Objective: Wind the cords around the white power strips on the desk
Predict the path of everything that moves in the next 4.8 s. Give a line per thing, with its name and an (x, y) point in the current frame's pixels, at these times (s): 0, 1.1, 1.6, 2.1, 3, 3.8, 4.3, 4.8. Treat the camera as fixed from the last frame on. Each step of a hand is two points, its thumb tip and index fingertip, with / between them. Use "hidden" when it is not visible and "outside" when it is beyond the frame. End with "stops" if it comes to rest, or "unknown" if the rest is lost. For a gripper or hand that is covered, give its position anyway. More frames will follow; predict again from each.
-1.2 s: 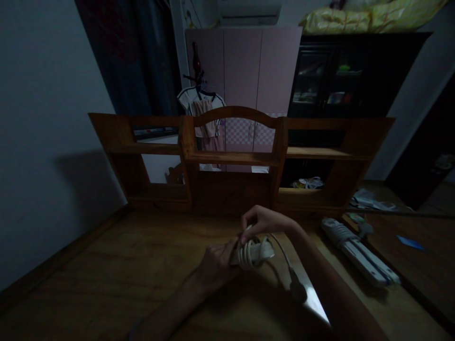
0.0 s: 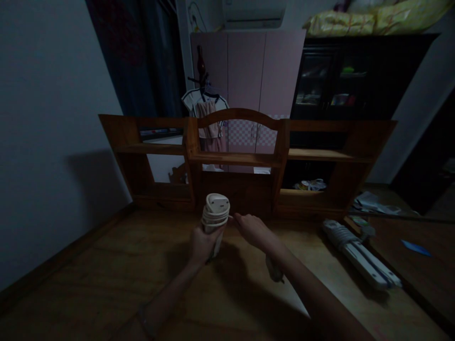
cream-white power strip with red switch: (214, 225) (219, 237) (222, 236) (219, 231) (218, 221) (242, 253) (248, 251) (249, 250)
left hand: (223, 225)/(216, 221) (228, 235)/(226, 236) (232, 234)/(230, 232) (228, 228)/(222, 219) (220, 229)/(212, 214) unknown
right hand: (235, 222)/(235, 224) (231, 224)/(244, 231) (235, 219)/(247, 228) (237, 218)/(246, 226) (245, 236)/(240, 236) (252, 249)/(248, 248) (244, 228)/(243, 221) (242, 229)/(247, 232)

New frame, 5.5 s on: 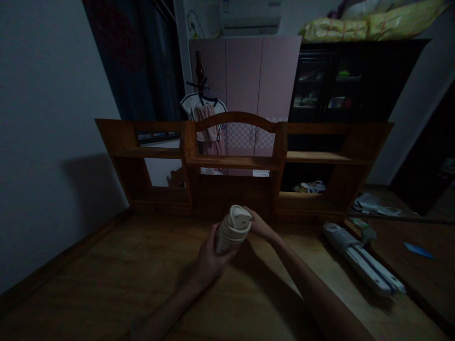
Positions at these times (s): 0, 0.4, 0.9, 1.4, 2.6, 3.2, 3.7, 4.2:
cream-white power strip with red switch: (231, 234) (224, 243) (224, 245) (224, 245) (242, 252) (282, 246) (305, 242) (303, 242)
left hand: (236, 246)/(226, 224) (229, 238)/(230, 235) (231, 239)/(232, 239) unknown
right hand: (236, 218)/(236, 215) (239, 216)/(237, 228) (232, 226)/(234, 235) (231, 238)/(227, 231) (246, 237)/(243, 227) unknown

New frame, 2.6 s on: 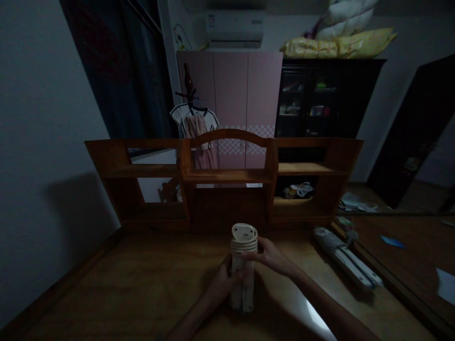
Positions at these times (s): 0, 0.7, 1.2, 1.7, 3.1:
cream-white power strip with red switch: (243, 267) (279, 256) (299, 249) (297, 250) (299, 253)
left hand: (244, 267)/(243, 255) (246, 268)/(246, 270) (245, 269)/(245, 271) (245, 269)/(246, 271) (229, 251)/(229, 252)

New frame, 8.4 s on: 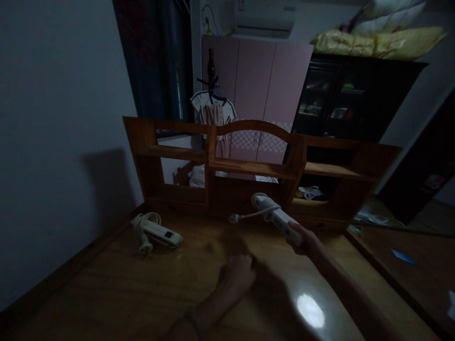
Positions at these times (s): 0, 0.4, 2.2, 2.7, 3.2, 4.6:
white power strip with grey cord: (277, 219) (206, 220) (185, 232) stops
left hand: (257, 261)/(255, 267) (264, 274)/(266, 276) (262, 269)/(265, 264) (266, 269)/(266, 269) (269, 270)/(257, 284) (201, 227)/(189, 221)
right hand: (290, 222)/(286, 234) (220, 216)/(212, 228) unknown

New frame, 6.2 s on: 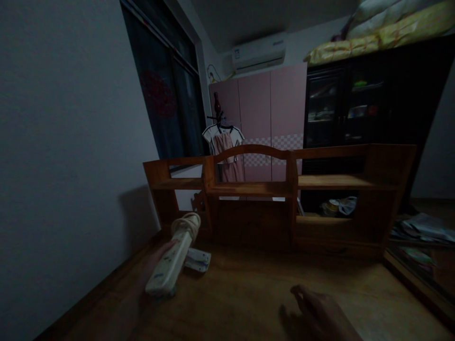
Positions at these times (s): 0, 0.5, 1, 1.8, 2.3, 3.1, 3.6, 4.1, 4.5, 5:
cream-white power strip with red switch: hidden (256, 275) (277, 282) (276, 284) (279, 287) (283, 287) (286, 281) (289, 278) (294, 273) (296, 285)
right hand: (300, 300)/(292, 296) (281, 302)/(283, 278) (276, 303)/(279, 275) (284, 305)/(282, 273) (287, 308)/(285, 274) (310, 284)/(297, 284) unknown

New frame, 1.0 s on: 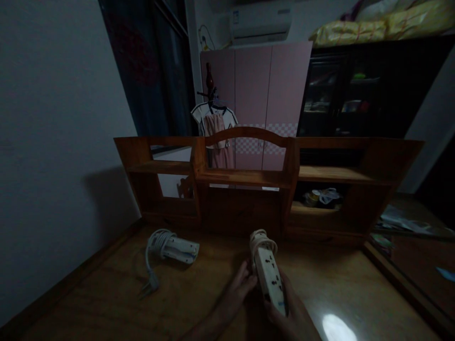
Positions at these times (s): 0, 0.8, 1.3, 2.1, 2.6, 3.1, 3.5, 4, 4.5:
cream-white power strip with red switch: (268, 273) (267, 275) (270, 277) (274, 278) (277, 272) (281, 269) (286, 264) (288, 276) (299, 247)
left hand: (255, 276)/(249, 260) (231, 253)/(230, 245) (251, 272)/(239, 250) (234, 251)/(238, 242) (248, 275)/(243, 246) (229, 250)/(228, 238) (243, 264)/(243, 241) (230, 257)/(238, 247) (240, 262)/(243, 250)
right hand: (269, 297)/(272, 267) (277, 300)/(276, 266) (281, 302)/(279, 268) (306, 279)/(291, 277) unknown

